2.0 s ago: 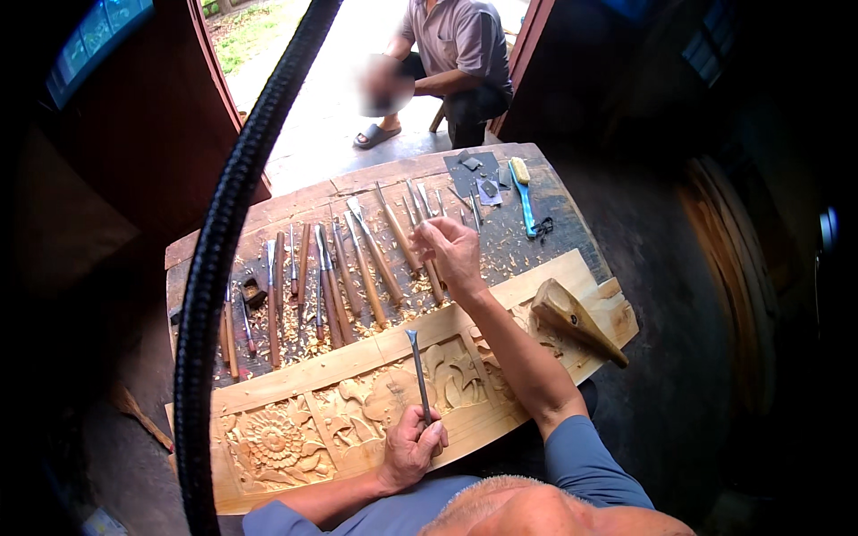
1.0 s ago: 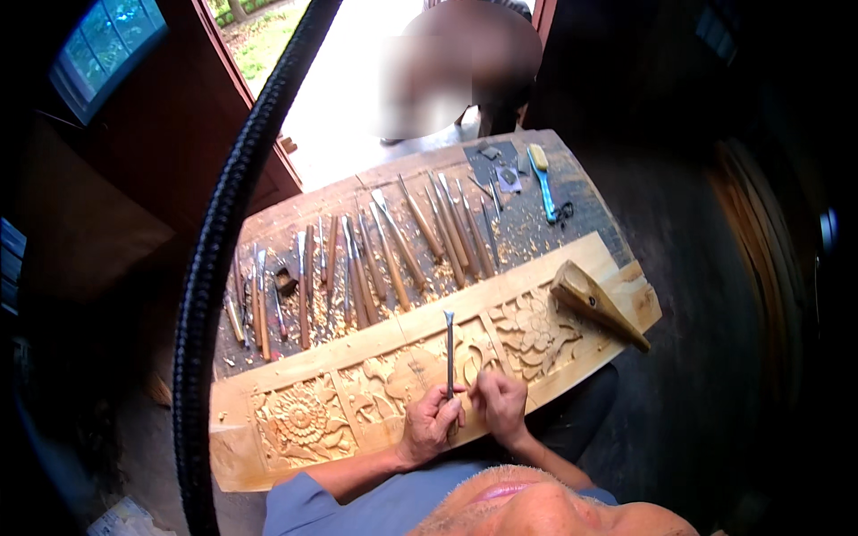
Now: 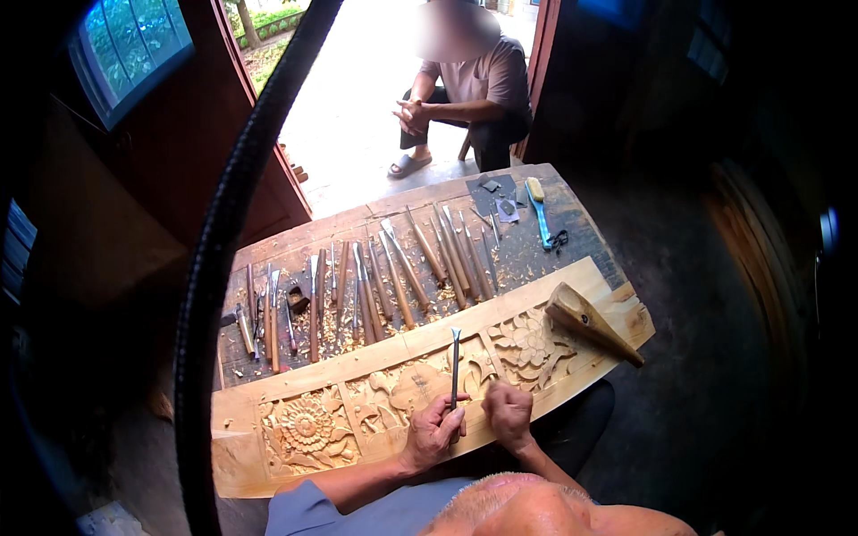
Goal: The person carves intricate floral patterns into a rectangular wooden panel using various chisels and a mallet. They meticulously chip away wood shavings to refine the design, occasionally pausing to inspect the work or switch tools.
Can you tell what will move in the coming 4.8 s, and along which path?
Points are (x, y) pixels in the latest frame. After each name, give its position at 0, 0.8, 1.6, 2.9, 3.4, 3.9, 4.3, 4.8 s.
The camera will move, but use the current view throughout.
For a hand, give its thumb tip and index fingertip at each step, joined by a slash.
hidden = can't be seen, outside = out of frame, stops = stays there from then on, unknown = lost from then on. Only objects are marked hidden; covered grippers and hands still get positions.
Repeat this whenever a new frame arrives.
right hand: (493, 385)/(488, 407) (470, 388)/(472, 403) (531, 446)/(591, 401) (466, 272)/(469, 255) (508, 400)/(514, 400) (491, 417)/(495, 416) (482, 417)/(488, 413) (499, 455)/(510, 469)

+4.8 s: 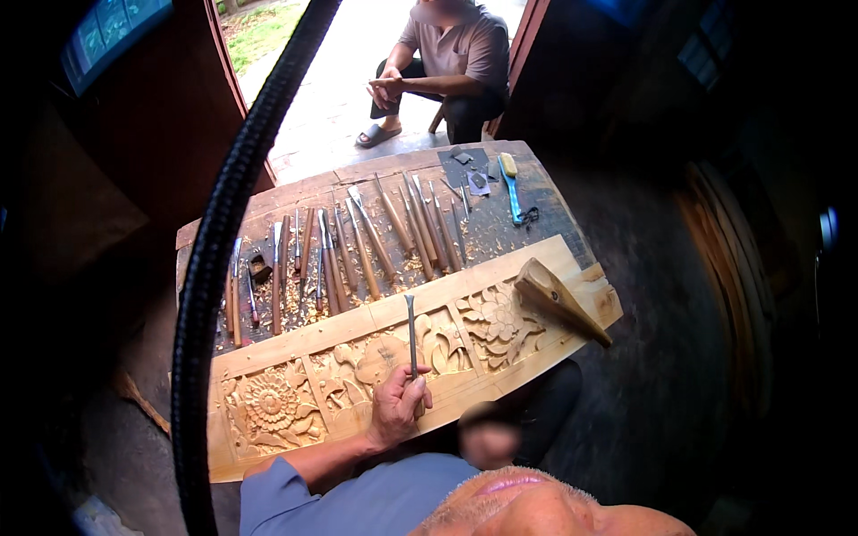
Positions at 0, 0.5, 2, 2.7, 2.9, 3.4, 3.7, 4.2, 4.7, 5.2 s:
metal chisel with flared tip and wooden handle: (413, 351) (413, 351) (413, 351) (412, 354) (414, 352) (415, 355) (412, 344) (413, 370) (388, 350) (432, 363)
left hand: (419, 379)/(427, 369) (419, 376)/(428, 368) (422, 380)/(430, 372) (420, 386)/(427, 377) (420, 384)/(428, 376) (423, 386)/(430, 378) (416, 373)/(424, 367) (420, 400)/(426, 399) (398, 385)/(409, 388) (436, 391)/(439, 388)
right hand: (467, 432)/(479, 446) (460, 419)/(466, 427) (529, 361)/(527, 365) (443, 382)/(448, 384) (442, 379)/(447, 381) (444, 381)/(449, 383) (437, 375)/(441, 377) (448, 394)/(447, 391) (421, 392)/(422, 377) (443, 390)/(444, 385)

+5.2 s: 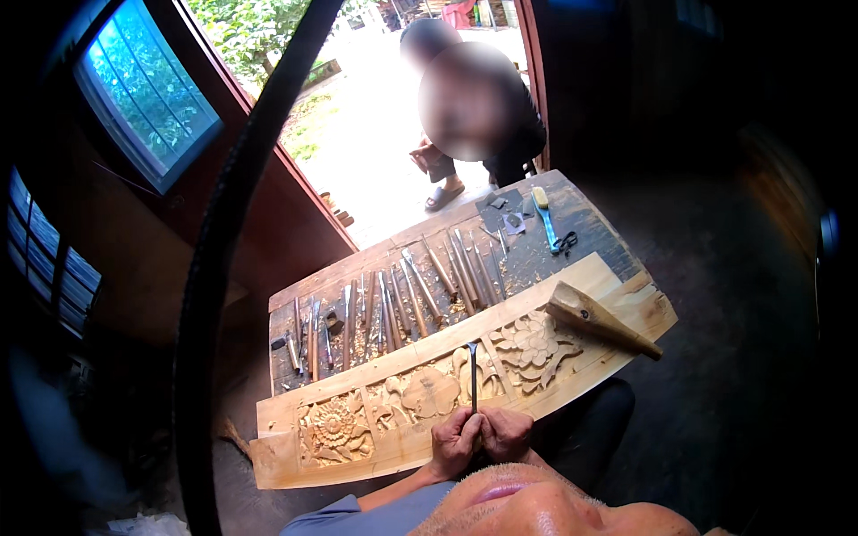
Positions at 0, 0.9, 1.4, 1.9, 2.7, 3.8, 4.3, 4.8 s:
metal chisel with flared tip and wooden handle: (473, 391) (480, 395) (481, 392) (493, 389) (517, 377) (452, 322) (456, 302) (453, 382)
left hand: (476, 417)/(482, 415) (481, 424)/(485, 424) (482, 422)/(484, 420) (492, 421)/(492, 419) (494, 441)/(486, 437) (518, 473)/(500, 468) stops
right hand: (480, 415)/(481, 410) (482, 420)/(484, 420) (483, 419)/(484, 414) (509, 417)/(505, 411) (508, 388)/(498, 398) (455, 345)/(446, 328) (458, 327)/(448, 316) (454, 394)/(447, 388)

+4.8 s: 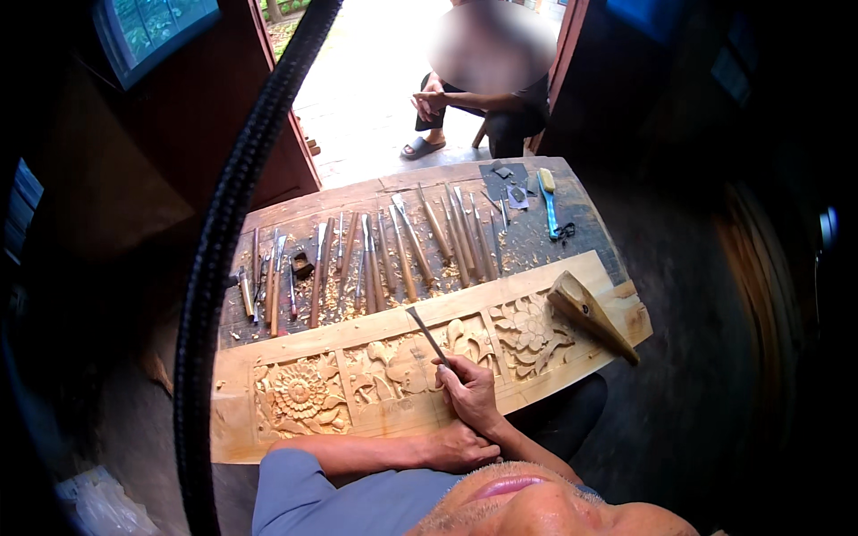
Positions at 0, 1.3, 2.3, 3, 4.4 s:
metal chisel with flared tip and wooden handle: (441, 355) (396, 311) (317, 381) (403, 380) (376, 349)
left hand: (492, 459)/(482, 454) (486, 456)/(499, 452) (494, 457)/(505, 450) (488, 457)/(499, 448) (486, 462)/(492, 456)
right hand: (441, 368)/(434, 361) (401, 330)/(393, 318) (336, 395)/(330, 381) (408, 394)/(402, 383) (385, 372)/(381, 357)

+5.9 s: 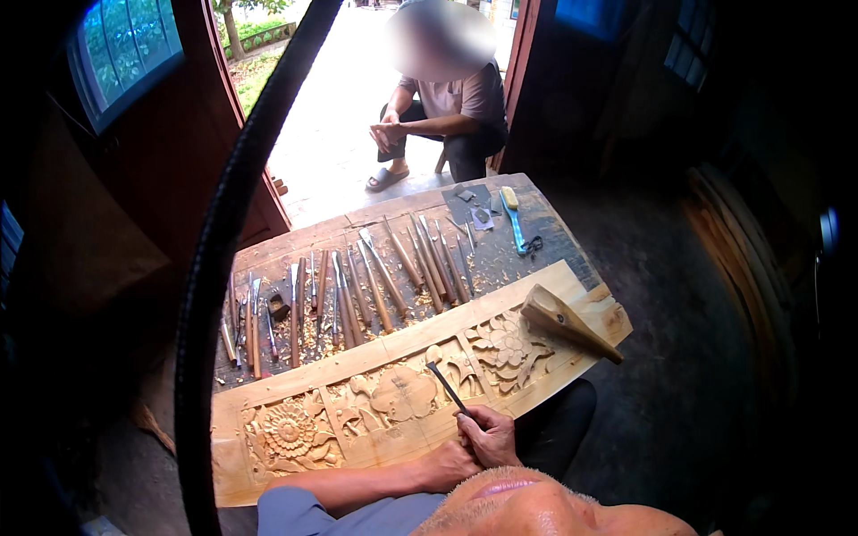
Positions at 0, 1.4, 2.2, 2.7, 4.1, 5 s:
metal chisel with flared tip and wooden handle: (459, 402) (451, 396) (449, 395) (447, 393) (241, 300) (270, 309)
left hand: (474, 475)/(480, 468) (485, 476)/(488, 471) (500, 482)/(502, 471) (511, 482)/(497, 469) (258, 291)/(266, 295) (292, 300)/(296, 304)
right hand: (459, 417)/(455, 415) (451, 408)/(448, 404) (449, 406)/(445, 403) (448, 407)/(444, 404) (554, 366)/(545, 360) (585, 368)/(573, 369)

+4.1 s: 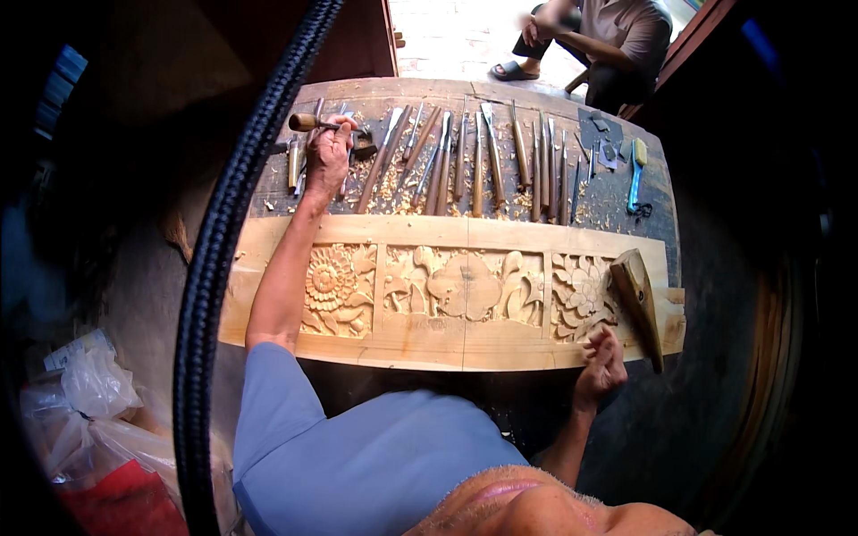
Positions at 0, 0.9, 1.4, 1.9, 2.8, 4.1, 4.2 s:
metal chisel with flared tip and wooden handle: (328, 126) (362, 142) (477, 348) (482, 345) (452, 342) (500, 369) (501, 365)
wooden mallet: (638, 303) (638, 303) (638, 303) (640, 306) (661, 313) stops
left hand: (351, 122)/(359, 129) (391, 141)/(393, 148) (495, 336)/(504, 330) (497, 335)/(507, 331) (464, 347)/(483, 339) (493, 374)/(505, 370) (493, 374)/(505, 370)
right hand: (609, 341)/(604, 329) (628, 359)/(616, 353) (624, 358)/(615, 355) (633, 331)/(655, 325) (615, 373)/(617, 370) (475, 362)/(477, 361) (475, 358)/(477, 357)

